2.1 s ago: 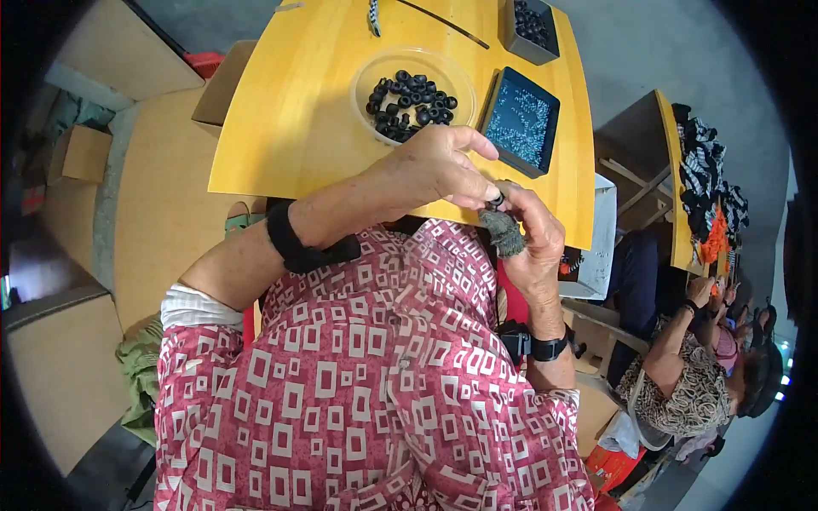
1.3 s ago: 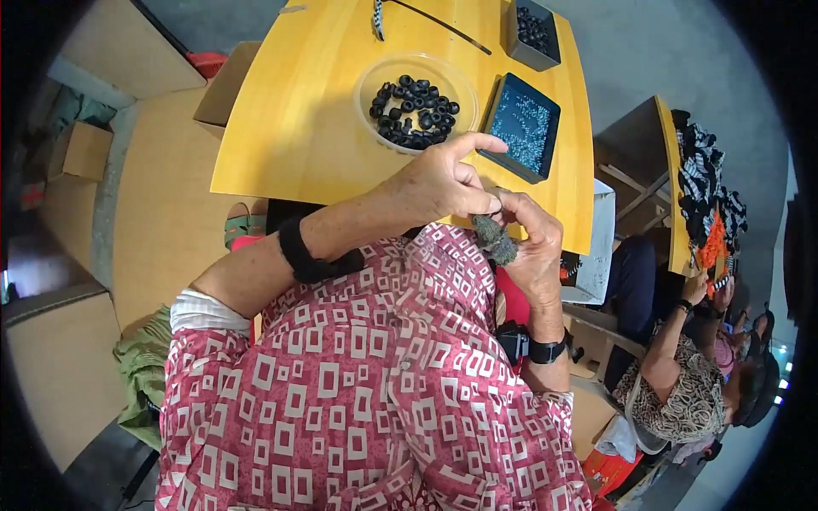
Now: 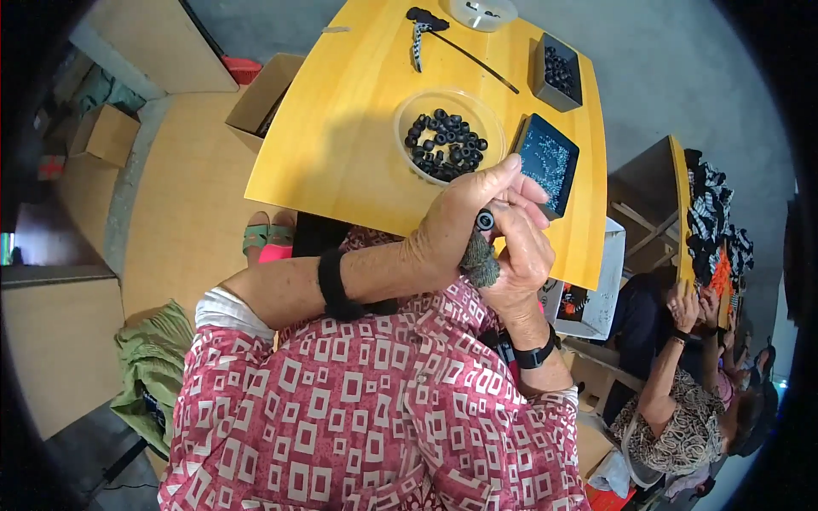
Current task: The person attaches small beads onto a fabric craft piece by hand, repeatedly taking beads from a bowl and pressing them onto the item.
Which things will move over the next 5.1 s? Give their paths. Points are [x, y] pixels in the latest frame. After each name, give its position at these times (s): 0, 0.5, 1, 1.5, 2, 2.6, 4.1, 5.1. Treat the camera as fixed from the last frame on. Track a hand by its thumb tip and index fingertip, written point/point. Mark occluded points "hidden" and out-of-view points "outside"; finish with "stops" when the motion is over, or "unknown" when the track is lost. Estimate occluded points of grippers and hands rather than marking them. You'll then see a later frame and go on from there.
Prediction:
black ring-shaped plastic bead: [484, 220] [496, 221] [464, 218] [239, 34] hidden hidden hidden hidden
left hand: [512, 155]/[539, 201] [496, 144]/[513, 168] [453, 219]/[464, 191] [232, 37]/[236, 25] [237, 93]/[246, 82] [375, 144]/[392, 136] [456, 168]/[462, 175] [453, 176]/[467, 177]
right hand: [470, 228]/[483, 209] [485, 223]/[499, 208] [453, 225]/[466, 200] [469, 232]/[465, 206] [479, 222]/[476, 200] [453, 151]/[435, 139] [474, 197]/[481, 182] [564, 185]/[554, 166]

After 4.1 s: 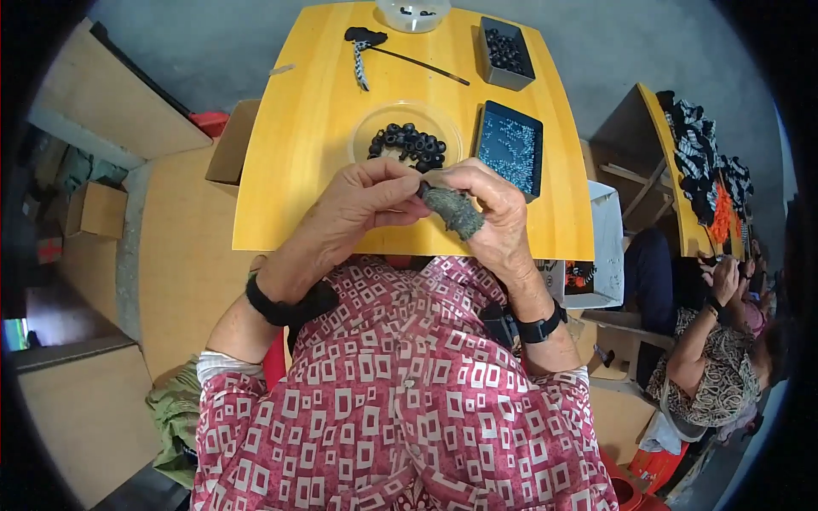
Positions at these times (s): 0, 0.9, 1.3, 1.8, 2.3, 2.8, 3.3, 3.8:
black ring-shaped plastic bead: [423, 189] [424, 193] [427, 200] [430, 202] [440, 189] [447, 198] [447, 200] [430, 215]
left hand: [410, 177]/[419, 182] [411, 185]/[426, 182] [418, 199]/[429, 186] [420, 197]/[432, 192] [423, 185]/[440, 180] [431, 196]/[444, 185] [432, 196]/[447, 190] [416, 211]/[431, 207]
right hand: [433, 200]/[437, 184] [533, 162]/[518, 147] [521, 158]/[506, 145] [515, 146]/[501, 132] [515, 139]/[509, 125] [460, 220]/[466, 201] [474, 217]/[479, 196] [452, 248]/[446, 222]

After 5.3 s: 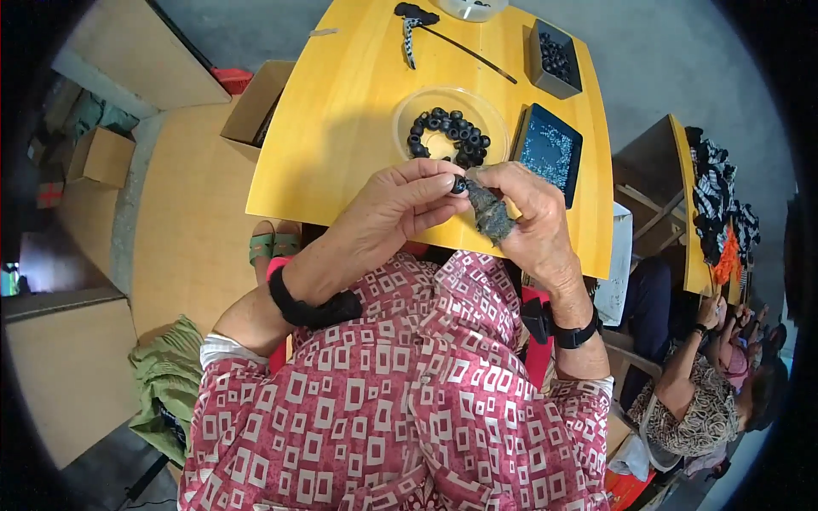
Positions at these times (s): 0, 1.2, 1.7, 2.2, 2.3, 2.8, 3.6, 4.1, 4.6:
black ring-shaped plastic bead: [458, 184] [481, 192] [480, 191] [484, 191] [485, 192] [490, 206] stops
tiny dark insert piece: hidden [494, 190] [496, 192] [503, 196] [504, 197] [498, 202] [511, 208] [504, 205] [506, 203]
left hand: [443, 179]/[458, 172] [465, 190]/[481, 176] [464, 186]/[480, 176] [469, 188]/[485, 178] [469, 190]/[485, 179] [478, 205]/[488, 196] [482, 216]/[491, 199] stops
right hand: [477, 202]/[479, 182] [491, 208]/[507, 187] [492, 213]/[508, 193] [504, 213]/[511, 198] [505, 215]/[512, 198] [510, 217]/[512, 201] [516, 227]/[519, 208] [514, 222]/[514, 205] [516, 217]/[518, 203]

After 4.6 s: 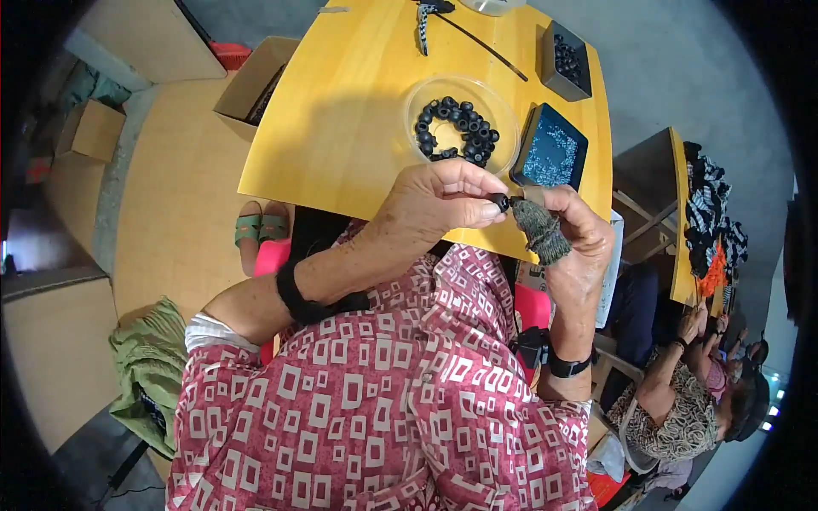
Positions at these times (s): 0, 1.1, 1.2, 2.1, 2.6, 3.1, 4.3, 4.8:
left hand: [492, 211]/[499, 192] [487, 212]/[495, 195] [489, 213]/[497, 196] [492, 218]/[497, 201] [487, 208]/[494, 200] [490, 210]/[498, 198] [487, 191]/[493, 182] [496, 201]/[493, 204]
right hand: [524, 214]/[527, 200] [514, 218]/[518, 205] [509, 225]/[517, 205] [504, 232]/[516, 213] [488, 226]/[510, 204] [513, 229]/[521, 212] [495, 216]/[516, 198] [485, 222]/[507, 199]

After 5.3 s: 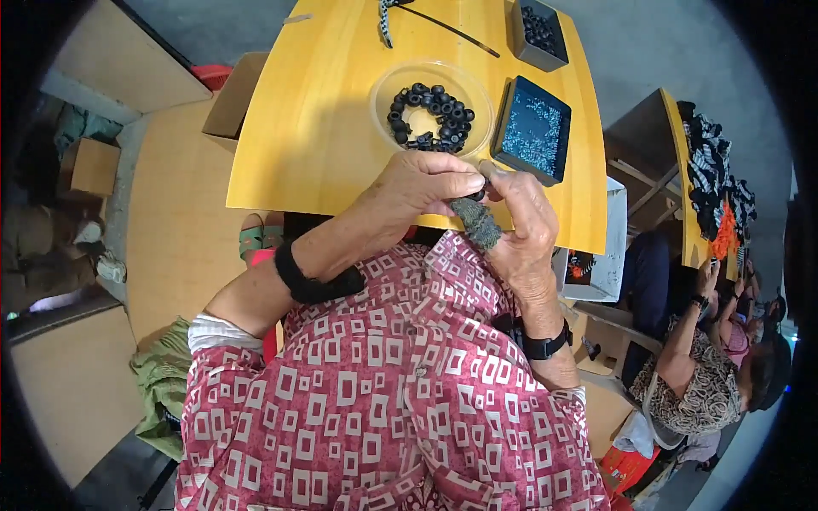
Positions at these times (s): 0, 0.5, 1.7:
left hand: [476, 180]/[484, 186] [474, 187]/[481, 185] [468, 124]/[515, 163]

